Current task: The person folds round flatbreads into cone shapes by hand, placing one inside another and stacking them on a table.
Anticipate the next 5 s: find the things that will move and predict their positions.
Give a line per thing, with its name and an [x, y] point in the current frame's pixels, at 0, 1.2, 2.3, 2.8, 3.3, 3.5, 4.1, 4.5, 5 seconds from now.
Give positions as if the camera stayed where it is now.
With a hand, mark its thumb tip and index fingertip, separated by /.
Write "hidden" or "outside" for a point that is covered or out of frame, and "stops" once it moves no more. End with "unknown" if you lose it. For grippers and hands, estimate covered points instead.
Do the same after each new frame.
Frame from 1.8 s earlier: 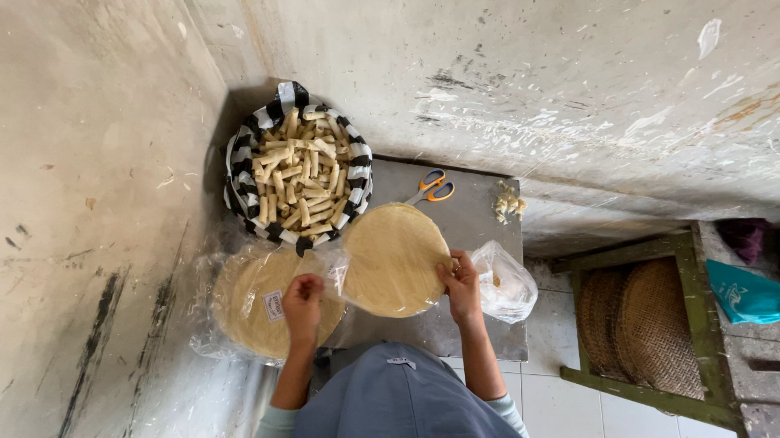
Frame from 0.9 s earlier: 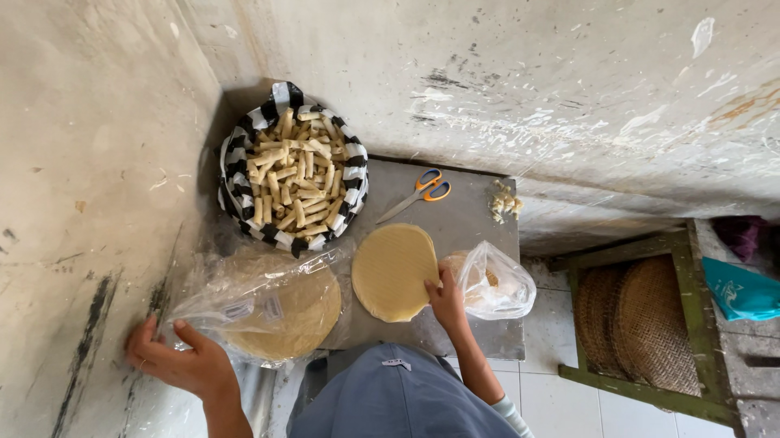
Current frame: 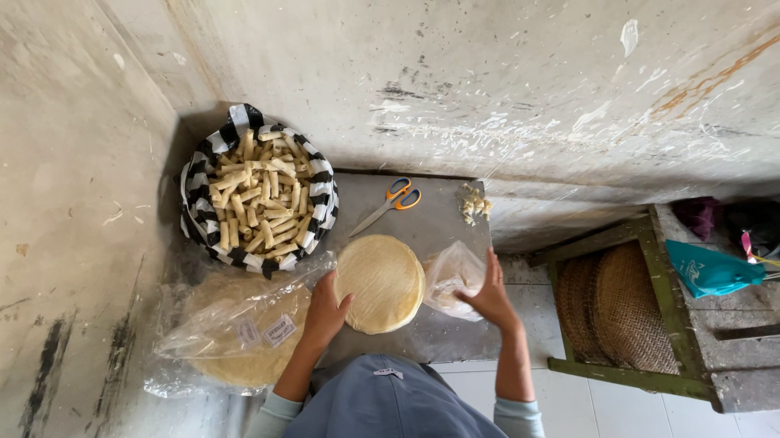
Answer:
stack of round flatbreads: [379, 283] [379, 283] [359, 303] [360, 309] [514, 305] [597, 316] [503, 320] [414, 264] [573, 313]
small plastic bag of filling: [457, 280] [363, 181] stops
white plastic spoon: hidden hidden [390, 253] [342, 269] [323, 257] [324, 260] [301, 270] [312, 280] [322, 294]
left hand: [352, 295]/[333, 270] [349, 289]/[338, 274] [347, 285]/[355, 288] [346, 287]/[360, 283] [338, 269]/[345, 260] [338, 270]/[345, 262] [316, 278]/[324, 268] [328, 289]/[333, 281] [339, 303]/[338, 300]
right hand: [451, 293]/[494, 247] [388, 185]/[395, 161] [394, 276]/[399, 274] [372, 315]/[368, 283] [539, 316]/[534, 300] [604, 334]/[601, 314] [529, 318]/[518, 302] [445, 273]/[447, 267] [581, 320]/[588, 308]

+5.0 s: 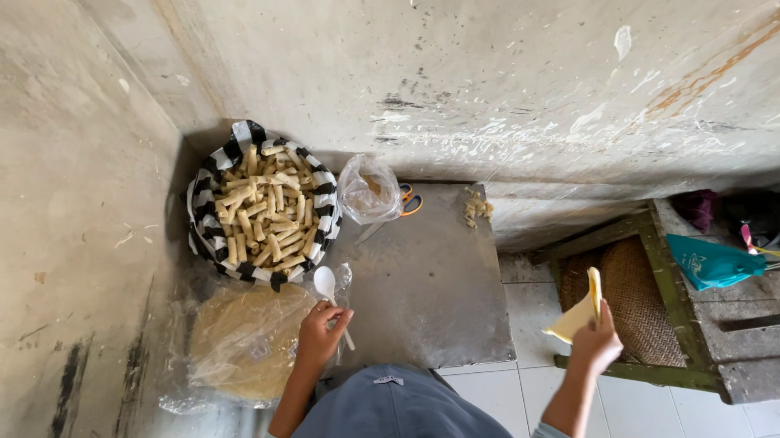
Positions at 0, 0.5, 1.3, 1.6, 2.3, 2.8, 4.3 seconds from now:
stack of round flatbreads: [581, 310] [445, 283] [420, 289] [410, 296] [405, 267] [395, 261] [384, 267]
white plastic spoon: [333, 303] [287, 312] [264, 211] stops
left hand: [349, 311]/[348, 308] [286, 324]/[274, 308] [358, 297]/[352, 271] [350, 294]/[382, 286] [342, 315]/[391, 295] [351, 303]/[383, 279] [353, 298]/[376, 283]
right hand: [590, 317]/[596, 304] [469, 288]/[469, 283] [453, 299]/[447, 291] [444, 301]/[437, 291] [386, 320]/[396, 310] [390, 310]/[395, 302] [417, 274]/[402, 274]

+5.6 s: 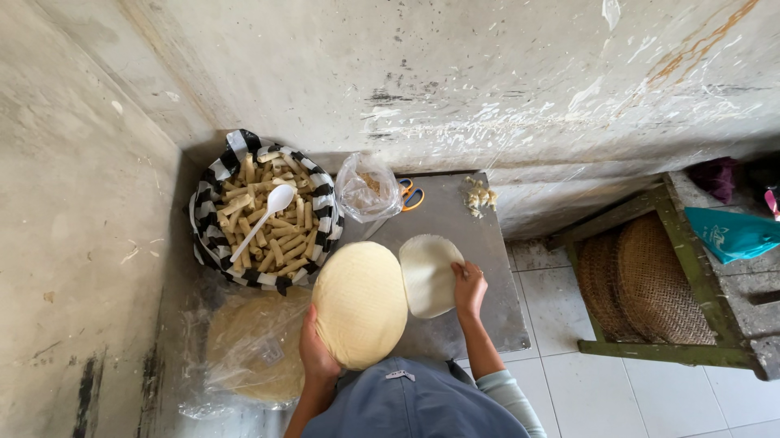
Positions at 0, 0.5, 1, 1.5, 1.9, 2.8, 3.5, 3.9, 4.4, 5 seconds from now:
stack of round flatbreads: [360, 304] [343, 283] [376, 270] [386, 268] [378, 277] [305, 292] [326, 293] [329, 296] [342, 297] [363, 300]
thin round flatbread: [430, 275] [452, 293] [452, 293] [452, 293] [452, 293] [452, 293] [452, 293] [452, 293] hidden hidden
thin round flatbread: hidden hidden hidden hidden [398, 276] [448, 275] [436, 268] [440, 276] [446, 280] [451, 281]
left hand: [309, 307]/[331, 295] [299, 306]/[325, 287] [371, 306]/[373, 277] [368, 293]/[388, 285] [357, 298]/[377, 289] [259, 303]/[277, 290] [282, 299]/[299, 290] [289, 302]/[307, 292] [302, 298]/[319, 291] [331, 297]/[346, 294]
right hand: [455, 263]/[459, 263] [456, 271]/[472, 256] [388, 301]/[394, 286] [389, 301]/[394, 289] [411, 281]/[409, 279] [489, 272]/[488, 270] [471, 257]/[466, 253] [479, 266]/[476, 265] [477, 285]/[488, 280] [466, 282]/[480, 273]

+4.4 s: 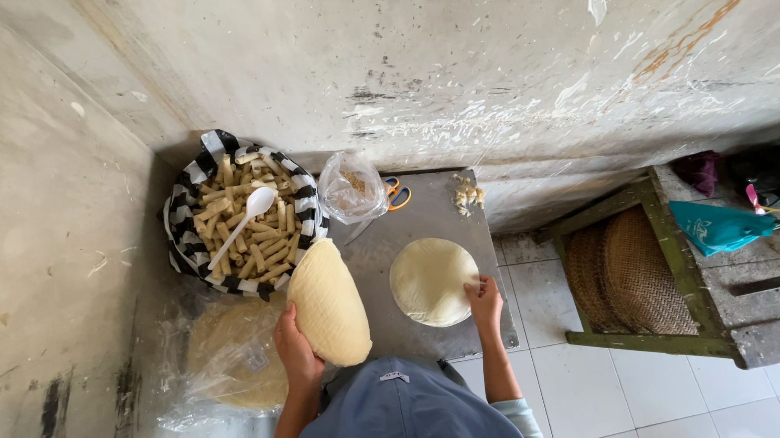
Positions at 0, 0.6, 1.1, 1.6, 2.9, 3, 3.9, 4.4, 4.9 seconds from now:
stack of round flatbreads: [329, 303] [350, 305] [376, 272] [377, 275] [374, 287] [375, 287] [369, 283] [376, 280] [371, 286]
left hand: [287, 306]/[305, 298] [317, 303]/[333, 299] [356, 306]/[368, 282] [361, 305]/[366, 277] [361, 301]/[377, 299] [364, 301]/[381, 297] [355, 301]/[350, 272] [367, 300]/[347, 267] [370, 300]/[345, 266]
right hand: [466, 284]/[477, 278] [455, 283]/[468, 272] [374, 307]/[382, 295] [380, 302]/[378, 297] [383, 296]/[380, 302] [382, 296]/[379, 302] [372, 309]/[373, 306] [397, 288]/[391, 289] [381, 295]/[382, 289]

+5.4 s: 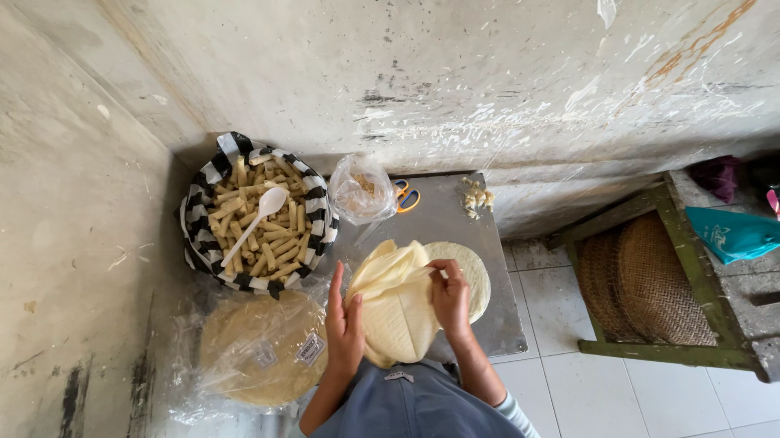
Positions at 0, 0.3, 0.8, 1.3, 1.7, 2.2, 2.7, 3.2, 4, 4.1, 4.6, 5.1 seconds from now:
stack of round flatbreads: [378, 298] [363, 311] [326, 309] [319, 306] [329, 309] [360, 296] [368, 276] [373, 286] [374, 299] [366, 301] [295, 304] [314, 306]
thin round flatbread: [407, 304] [439, 299] [437, 285] [439, 278] [440, 281] [432, 280] stops
thin round flatbread: hidden hidden hidden hidden hidden hidden hidden [386, 288] [409, 289] [415, 287] [507, 275] [443, 280]
left hand: [357, 298]/[338, 265] [327, 291]/[312, 259] [295, 298]/[275, 268] [296, 296]/[279, 267] [312, 298]/[297, 268] [343, 293]/[336, 264] [369, 302]/[365, 274] [365, 298]/[378, 286] [354, 304]/[367, 298] [342, 303]/[357, 300] [259, 304]/[272, 291] [284, 302]/[294, 292]
right hand: [434, 272]/[430, 268] [474, 255]/[471, 253] [470, 265]/[472, 266] [481, 267]/[485, 262] [486, 273]/[488, 265] [412, 290]/[413, 280] [386, 299]/[377, 292] [401, 288]/[386, 284] [436, 260]/[427, 265] [447, 254]/[438, 260] [536, 241]/[526, 244] [486, 255]/[482, 248]

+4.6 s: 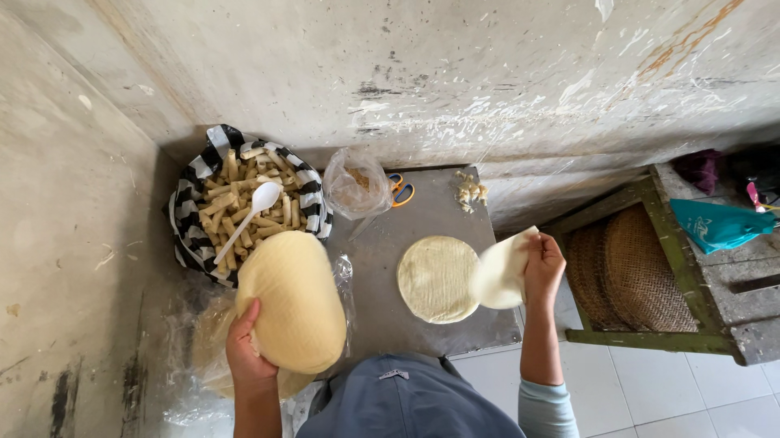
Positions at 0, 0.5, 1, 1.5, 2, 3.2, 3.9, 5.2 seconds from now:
stack of round flatbreads: [291, 302] [310, 303] [317, 305] [329, 307] [362, 284] [362, 302] [336, 301] [363, 295]
thin round flatbread: [503, 270] [440, 276] [438, 282] [439, 282] [442, 282] hidden hidden hidden
thin round flatbread: hidden hidden hidden hidden hidden [424, 266] [440, 283] [448, 282]
left hand: [254, 303]/[267, 289] [280, 301]/[289, 290] [289, 300]/[298, 291] [302, 302]/[312, 293] [349, 290]/[360, 282] [330, 297]/[343, 284] [304, 299]/[316, 286] [338, 303]/[354, 293]
right hand: [533, 236]/[522, 240] [483, 250]/[478, 243] [470, 258]/[473, 254] [472, 260]/[476, 258] [386, 295]/[392, 280] [456, 254]/[441, 249] [470, 281]/[479, 275] [411, 281]/[401, 279]

